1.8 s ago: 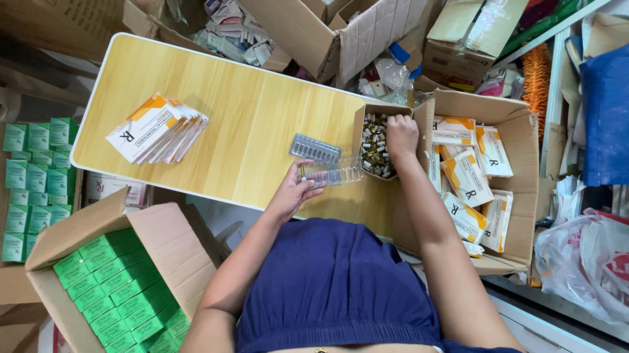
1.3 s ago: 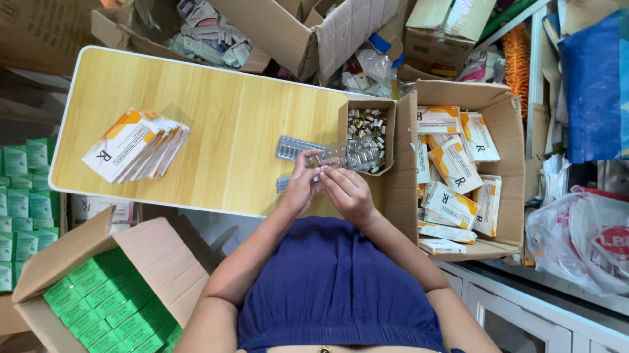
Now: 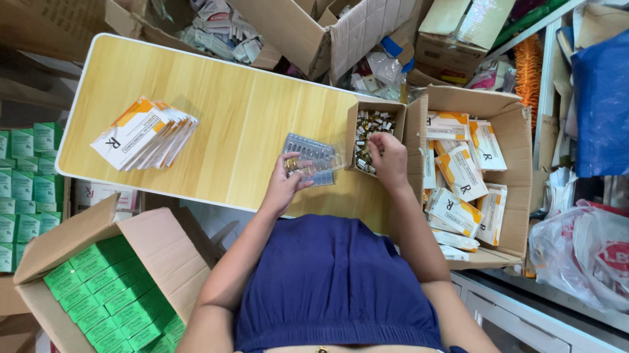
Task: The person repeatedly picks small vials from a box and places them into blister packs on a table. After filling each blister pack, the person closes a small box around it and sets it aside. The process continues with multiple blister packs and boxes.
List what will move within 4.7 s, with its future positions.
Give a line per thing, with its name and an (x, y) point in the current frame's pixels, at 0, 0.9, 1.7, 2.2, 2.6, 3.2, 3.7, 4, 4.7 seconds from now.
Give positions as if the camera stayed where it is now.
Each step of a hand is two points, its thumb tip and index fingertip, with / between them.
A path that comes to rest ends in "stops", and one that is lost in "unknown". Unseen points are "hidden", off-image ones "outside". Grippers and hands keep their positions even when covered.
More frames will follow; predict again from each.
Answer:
clear plastic blister tray: (316, 165) (333, 172) (336, 159) (327, 157) (318, 163) (328, 161) (316, 161) stops
small amber vial with white label: (292, 167) (305, 169) (309, 163) (300, 164) (293, 169) (305, 165) (288, 167) (284, 164) (284, 155)
small amber vial with white label: hidden (312, 169) (315, 162) (306, 161) (300, 167) (312, 163) (295, 165) (291, 163) (291, 157)
small amber vial with white label: hidden hidden (326, 166) (314, 163) (306, 164) (319, 163) (301, 164) (297, 161) (298, 157)
left hand: (301, 172)/(298, 154) (318, 176)/(315, 160) (323, 165)/(324, 153) (309, 165)/(313, 155) (300, 164)/(306, 151) (330, 170)/(322, 151) (314, 170)/(304, 157) (303, 166)/(296, 156) (310, 155)/(307, 141)
right hand: (370, 145)/(371, 142) (384, 148)/(381, 150) (331, 177)/(330, 164) (325, 188)/(316, 171) (372, 144)/(365, 140) (335, 158)/(338, 147) (367, 136)/(367, 134) (378, 144)/(375, 145) (345, 162)/(347, 158)

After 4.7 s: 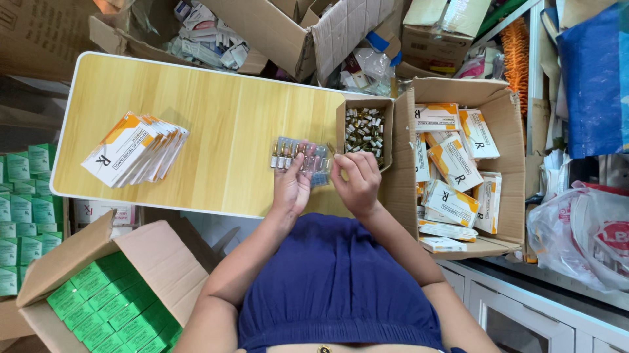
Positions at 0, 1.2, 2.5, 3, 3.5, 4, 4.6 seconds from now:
clear plastic blister tray: (303, 159) (295, 158) (308, 156) (298, 161) (302, 161) (284, 160) (270, 167)
small amber vial with white label: (274, 158) (266, 166) (279, 160) (268, 166) (272, 162) (255, 157) (240, 168)
small amber vial with white label: (281, 159) (273, 164) (286, 159) (275, 166) (279, 163) (263, 159) (248, 168)
small amber vial with white label: (288, 159) (280, 162) (293, 158) (282, 164) (287, 163) (270, 161) (255, 168)
small amber vial with white label: hidden hidden hidden hidden (321, 163) (304, 166) (290, 170)
left hand: (300, 155)/(296, 142) (286, 156)/(291, 141) (301, 153)/(306, 140) (289, 158)/(294, 144) (296, 157)/(301, 143) (298, 160)/(297, 145) (284, 165)/(282, 151)
right hand: (335, 160)/(336, 156) (352, 140)/(352, 135) (338, 169)/(335, 156) (372, 136)/(371, 135) (332, 171)/(315, 164) (325, 181)/(306, 168) (357, 132)/(358, 127)

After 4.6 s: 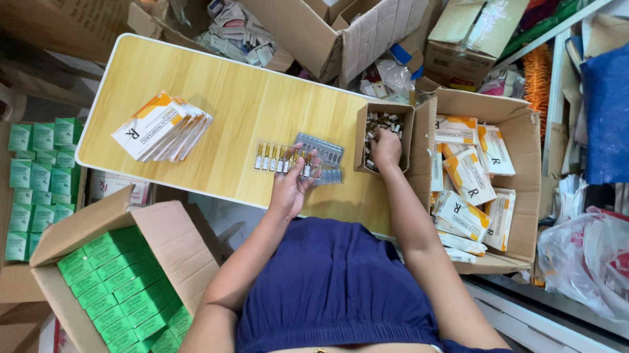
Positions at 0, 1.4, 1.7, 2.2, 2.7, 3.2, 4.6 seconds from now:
clear plastic blister tray: (288, 161) (285, 158) (289, 159) (291, 158) (286, 157) (332, 154) (444, 170)
small amber vial with white label: (258, 159) (256, 152) (261, 153) (263, 151) (258, 154) (308, 139) hidden
small amber vial with white label: (266, 160) (263, 154) (267, 155) (270, 153) (265, 155) (312, 144) hidden
small amber vial with white label: (273, 161) (271, 156) (274, 157) (277, 155) (272, 157) (317, 149) hidden
small amber vial with white label: hidden hidden (370, 149) (316, 169) (312, 168) (348, 176) hidden
left hand: (301, 161)/(300, 147) (310, 173)/(299, 147) (314, 173)/(304, 147) (313, 165)/(306, 144) (308, 164)/(300, 144) (339, 161)/(339, 150) (395, 169)/(393, 161)
right hand: (372, 140)/(375, 135) (376, 147)/(376, 144) (366, 147)/(368, 143) (329, 180)/(318, 169) (332, 183)/(316, 170) (353, 181)/(360, 151) (423, 191)/(463, 166)

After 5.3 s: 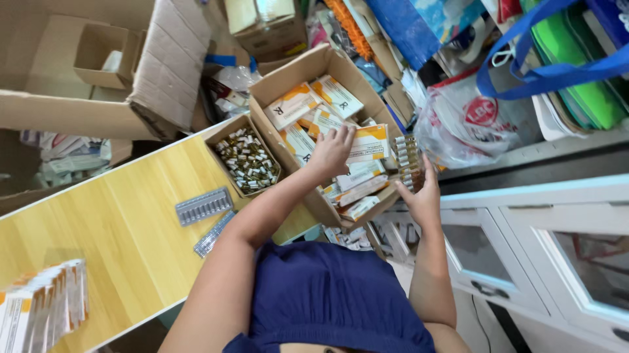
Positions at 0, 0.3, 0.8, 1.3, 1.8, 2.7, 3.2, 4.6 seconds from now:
clear plastic blister tray: (408, 163) (305, 157) (179, 211) (141, 261) (161, 183) (141, 203) stops
white and orange Rx medicine box: (362, 145) (305, 133) (188, 213) (156, 257) (158, 261) (164, 282) (173, 262) (146, 274)
left hand: (342, 170)/(351, 128) (289, 170)/(283, 123) (214, 220)/(159, 196) (179, 250)/(173, 256) (185, 270)/(172, 248) (190, 290)/(183, 257) (187, 278)/(205, 254) (172, 277)/(183, 248)
right hand: (395, 183)/(422, 152) (322, 177)/(323, 135) (225, 222)/(195, 176) (204, 264)/(164, 221) (192, 189)/(174, 157) (191, 260)/(174, 255) (231, 260)/(219, 245) (185, 235)/(175, 240)

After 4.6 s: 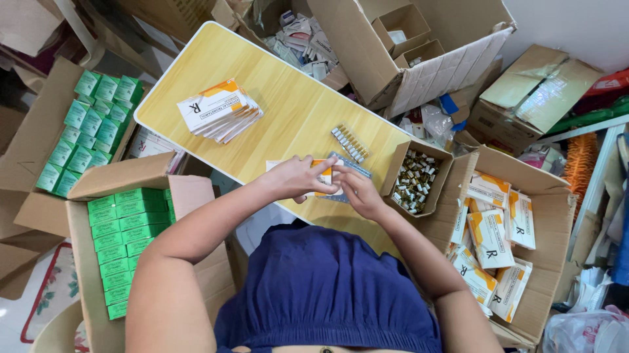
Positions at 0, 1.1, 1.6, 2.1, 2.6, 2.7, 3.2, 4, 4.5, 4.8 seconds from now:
clear plastic blister tray: (349, 143) (349, 143) (349, 143) (349, 143) (348, 134) (347, 134) (348, 134) (320, 150) (313, 157) (305, 150)
white and orange Rx medicine box: (300, 177) (301, 173) (303, 169) (286, 172) (288, 174) (287, 172) (286, 179) (285, 168) (283, 163) (280, 159)
folded white paper leaflet: hidden (335, 165) (340, 161) (362, 141) (351, 137) (350, 137) (351, 138) (331, 157) (328, 168) (324, 163)
left hand: (300, 195)/(332, 189) (300, 193)/(335, 177) (315, 179)/(340, 172) (290, 191)/(305, 163) (292, 192)/(304, 161) (293, 193)/(305, 164) (289, 199)/(309, 176) (292, 185)/(321, 179) (282, 183)/(315, 184) (282, 181)/(313, 178)
right hand: (342, 183)/(335, 180) (343, 175)/(344, 171) (340, 165)/(342, 161) (375, 138)/(374, 140) (350, 146)/(353, 129) (347, 149)/(350, 131) (351, 150)/(352, 130) (333, 175)/(324, 152) (331, 189)/(314, 168) (326, 183)/(312, 163)

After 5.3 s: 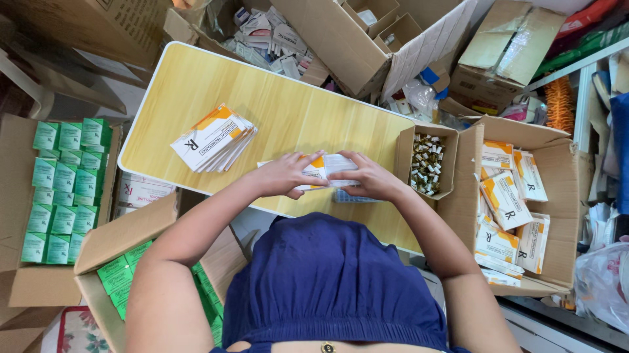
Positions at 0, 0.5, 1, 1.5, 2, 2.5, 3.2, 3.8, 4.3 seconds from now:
white and orange Rx medicine box: (292, 175) (287, 173) (288, 167) (293, 167) (301, 170) (311, 168) (327, 168) (331, 169) (336, 168)
left hand: (297, 197)/(326, 185) (292, 195)/(320, 183) (290, 191)/(317, 167) (295, 190)/(322, 167) (304, 192)/(328, 168) (319, 189)/(334, 162) (335, 188)/(334, 140) (340, 186)/(334, 139) (347, 188)/(340, 148)
right hand: (346, 192)/(331, 179) (343, 191)/(324, 179) (340, 190)/(331, 171) (341, 188)/(339, 158) (345, 162)/(349, 154) (345, 164)/(344, 154) (354, 167)/(351, 153) (353, 168)/(354, 163) (360, 167)/(360, 161)

